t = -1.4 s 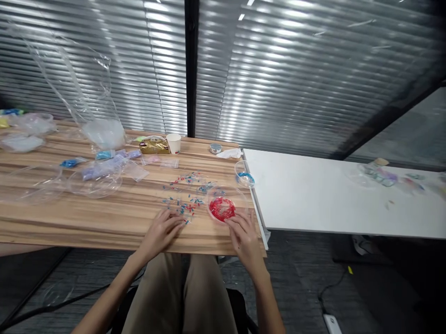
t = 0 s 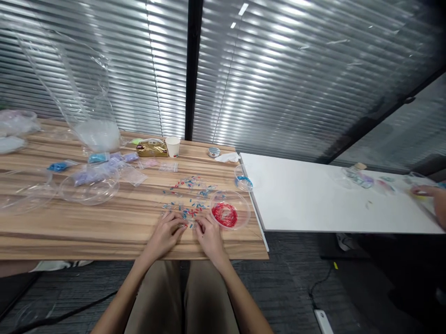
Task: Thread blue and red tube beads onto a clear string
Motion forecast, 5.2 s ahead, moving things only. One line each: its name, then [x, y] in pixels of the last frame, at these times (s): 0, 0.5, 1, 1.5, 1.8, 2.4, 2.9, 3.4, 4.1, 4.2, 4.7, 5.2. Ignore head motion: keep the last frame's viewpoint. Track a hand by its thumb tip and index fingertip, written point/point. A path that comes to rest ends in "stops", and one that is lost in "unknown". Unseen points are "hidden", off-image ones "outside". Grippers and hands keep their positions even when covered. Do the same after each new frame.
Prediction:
right hand: [199, 223]/[192, 219] [198, 223]/[194, 224] [198, 223]/[195, 225] [197, 225]/[194, 227] [196, 225]/[194, 228] stops

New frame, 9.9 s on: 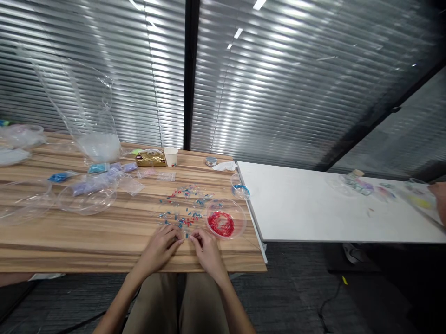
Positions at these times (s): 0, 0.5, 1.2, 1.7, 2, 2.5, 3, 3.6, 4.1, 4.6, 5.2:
left hand: [182, 239]/[182, 242] [182, 240]/[181, 243] [180, 239]/[184, 239] [181, 239]/[182, 242] [181, 241]/[182, 243] [182, 239]/[182, 238] [179, 236]/[175, 238] [177, 234]/[173, 233] [175, 244]/[174, 226] [177, 250]/[184, 244] [176, 261]/[184, 254]
right hand: [192, 236]/[189, 240] [191, 237]/[187, 242] [188, 234]/[183, 234] [187, 239]/[181, 239] [192, 237]/[187, 237] [199, 243]/[194, 244] [199, 241]/[196, 241] [204, 238]/[203, 235] [200, 238]/[199, 236] stops

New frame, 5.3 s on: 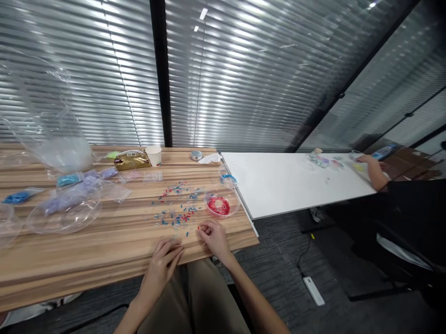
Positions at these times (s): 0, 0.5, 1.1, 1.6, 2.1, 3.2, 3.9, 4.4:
left hand: [181, 253]/[186, 249] [183, 247]/[180, 247] [184, 242]/[182, 248] [223, 199]/[221, 202] [191, 222]/[193, 212] [168, 243]/[177, 222] [175, 228]/[181, 208] [180, 230]/[188, 211]
right hand: [199, 231]/[198, 227] [200, 235]/[195, 240] [227, 210]/[221, 211] [232, 209]/[228, 205] [229, 218]/[226, 211] [197, 241]/[191, 223] [196, 228]/[190, 211] [198, 224]/[193, 210]

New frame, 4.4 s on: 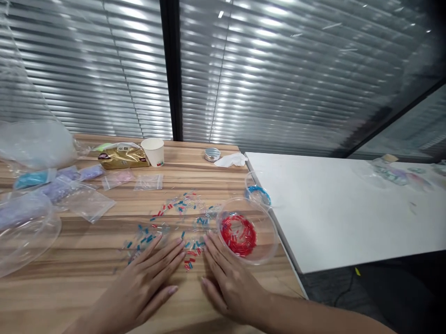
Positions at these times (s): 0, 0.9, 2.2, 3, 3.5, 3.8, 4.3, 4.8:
small bunch of red tube beads: [191, 259] [191, 259] [187, 269] [186, 281] [184, 286] [182, 291] [183, 297] [186, 292]
left hand: [174, 289]/[191, 256] [171, 289]/[187, 262] [169, 284]/[186, 256] [164, 312]/[188, 288] [160, 319]/[185, 298] [161, 317]/[185, 291] [159, 322]/[187, 307] [167, 316]/[190, 284]
right hand: [206, 282]/[200, 250] [204, 287]/[192, 263] [199, 289]/[187, 262] [196, 311]/[184, 277] [198, 319]/[187, 282] [199, 315]/[186, 284] [202, 324]/[186, 301] [199, 310]/[188, 275]

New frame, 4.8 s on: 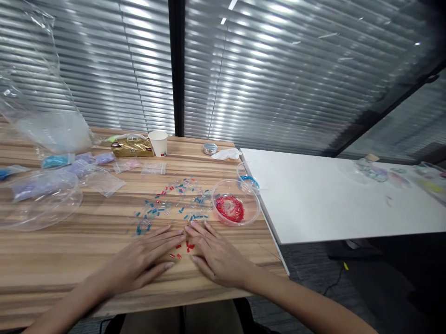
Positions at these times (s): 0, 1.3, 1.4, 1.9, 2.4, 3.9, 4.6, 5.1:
left hand: [168, 263]/[187, 238] [165, 260]/[185, 242] [165, 260]/[185, 242] [166, 259]/[184, 243] [165, 259]/[186, 244] [166, 258]/[186, 250] stops
right hand: [193, 259]/[185, 235] [194, 263]/[187, 236] [195, 261]/[189, 235] [194, 264]/[186, 237] [193, 264]/[187, 244] unknown

